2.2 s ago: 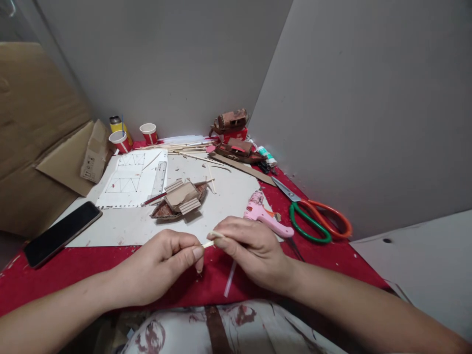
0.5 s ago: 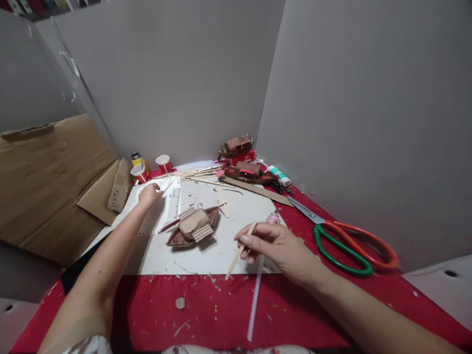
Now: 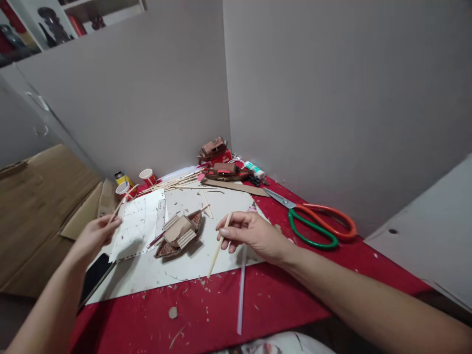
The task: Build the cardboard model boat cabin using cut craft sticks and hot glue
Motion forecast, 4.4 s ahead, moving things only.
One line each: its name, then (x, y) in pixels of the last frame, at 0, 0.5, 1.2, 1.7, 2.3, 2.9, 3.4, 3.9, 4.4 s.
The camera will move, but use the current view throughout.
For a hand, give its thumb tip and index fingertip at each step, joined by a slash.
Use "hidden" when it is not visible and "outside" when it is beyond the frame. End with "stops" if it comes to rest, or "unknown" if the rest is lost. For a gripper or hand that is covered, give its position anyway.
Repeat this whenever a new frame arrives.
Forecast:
flat wooden craft stick: (220, 244) (222, 254) (222, 237) (216, 250) (201, 243) (211, 285) (212, 278) (212, 278) (221, 270)
right hand: (217, 231)/(218, 232) (222, 239)/(224, 241) (227, 229)/(226, 240) (221, 250)/(221, 259) (216, 252)/(233, 272) (215, 253)/(232, 271) (219, 258)/(229, 267) (213, 248)/(225, 256) (215, 238)/(229, 250)

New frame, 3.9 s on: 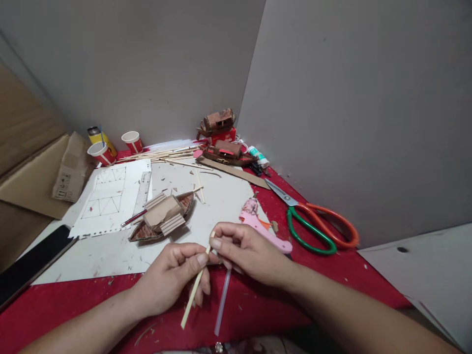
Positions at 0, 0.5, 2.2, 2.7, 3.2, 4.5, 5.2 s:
flat wooden craft stick: (198, 281) (211, 272) hidden hidden (230, 223) (204, 279) (189, 284)
dark brown cardboard model boat: (227, 153) (227, 153) (228, 148) (223, 146) (223, 143) (219, 149) (219, 149)
left hand: (212, 255)/(221, 268) (220, 274)/(226, 292) (206, 146)/(204, 148) (203, 146)/(197, 146) (203, 140)/(199, 136) (215, 269)/(205, 263) (193, 278)/(187, 272)
right hand: (206, 244)/(218, 254) (211, 233)/(223, 248) unknown

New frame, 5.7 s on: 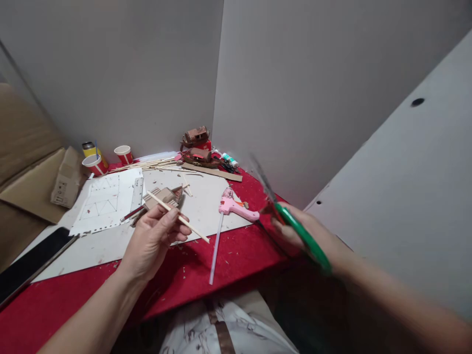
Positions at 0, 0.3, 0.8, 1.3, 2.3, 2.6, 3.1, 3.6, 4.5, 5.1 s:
flat wooden craft stick: (178, 216) (158, 210) (163, 212) (167, 212) (173, 210) (175, 211) (178, 213) (182, 214) (186, 222) (187, 220)
scissors with green and orange handles: (257, 222) (247, 251) (238, 250) (234, 251) (235, 257) (235, 256) (236, 258) (237, 260) (238, 262) (247, 244)
left hand: (182, 212)/(178, 213) (168, 209)/(165, 212) (167, 208)/(165, 210) (171, 208)/(168, 209) (176, 208)/(173, 208) (177, 210)/(176, 210) (182, 212)/(179, 211) (184, 211)/(181, 211) (172, 204)/(167, 208) (169, 201)/(167, 204)

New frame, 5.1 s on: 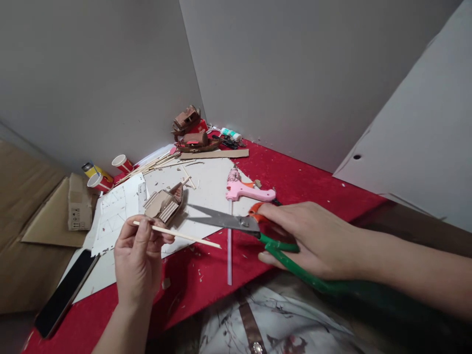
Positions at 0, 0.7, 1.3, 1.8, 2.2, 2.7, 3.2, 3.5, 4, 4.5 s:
flat wooden craft stick: (177, 234) (176, 236) (178, 236) (179, 236) (181, 238) (180, 237) (186, 239) (188, 241) stops
scissors with green and orange handles: (265, 233) (262, 246) (263, 249) (260, 250) (263, 254) (259, 253) (262, 257) (263, 260) (263, 259) (266, 264)
left hand: (150, 219)/(151, 222) (154, 224)/(154, 226) (158, 223)/(157, 225) (160, 225)/(157, 229) (163, 226)/(159, 229) (163, 224)/(159, 228) (167, 225)/(165, 230) (167, 226)/(166, 231) stops
right hand: (257, 249)/(271, 236) (258, 254)/(269, 242) (259, 257)/(274, 250) (255, 259)/(266, 246) (258, 264)/(268, 254) (255, 263)/(265, 252) (257, 267)/(265, 256) (259, 271)/(268, 263) (257, 274)/(268, 259) (264, 275)/(273, 268)

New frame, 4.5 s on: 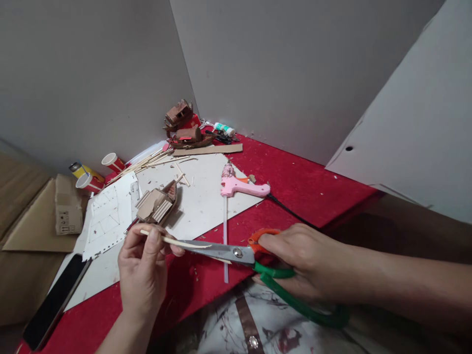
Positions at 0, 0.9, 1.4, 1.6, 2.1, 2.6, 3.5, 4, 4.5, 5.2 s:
flat wooden craft stick: (183, 245) (183, 246) (188, 260) (190, 262) (193, 260) (201, 257) (202, 258) (206, 267) (206, 280) (207, 272)
scissors with green and orange handles: (262, 262) (273, 156) (256, 156) stops
thin curved wood shaving: (223, 261) (192, 247) (196, 264) (198, 267) (198, 264) (202, 253) (202, 250) (201, 250) (206, 247) (206, 248)
left hand: (160, 230)/(160, 235) (163, 220)/(162, 227) (171, 222)/(176, 224) (175, 224)/(179, 226) (181, 235)/(185, 213) (197, 253)/(189, 209) (200, 250)/(194, 216) (199, 252)/(198, 231) (204, 256)/(206, 239) (205, 243)/(201, 226)
right hand: (260, 272)/(268, 264) (268, 165)/(283, 161) (253, 157)/(269, 159) (224, 212)/(238, 216) (203, 269)/(222, 283) (205, 262)/(209, 274) (205, 254)/(213, 266) (206, 259)/(209, 274) (218, 257)/(231, 274) (216, 259)/(231, 267)

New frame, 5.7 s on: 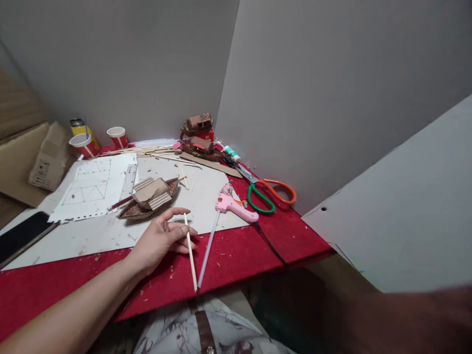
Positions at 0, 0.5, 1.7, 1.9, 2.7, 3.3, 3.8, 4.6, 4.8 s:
flat wooden craft stick: (190, 252) (190, 247) (191, 256) (192, 253) (199, 248) (204, 248) (200, 247) (199, 245) (200, 243)
scissors with green and orange handles: (259, 187) (259, 187) (294, 195) (261, 239) (220, 243) (222, 245) (221, 246) (217, 247) (216, 247)
left hand: (196, 227)/(189, 215) (188, 221)/(188, 216) (186, 224)/(182, 219) (181, 224)/(174, 221) (174, 227)/(165, 227) (177, 228)/(167, 220) (176, 226)/(158, 219) (174, 223)/(157, 214) (176, 223)/(157, 215)

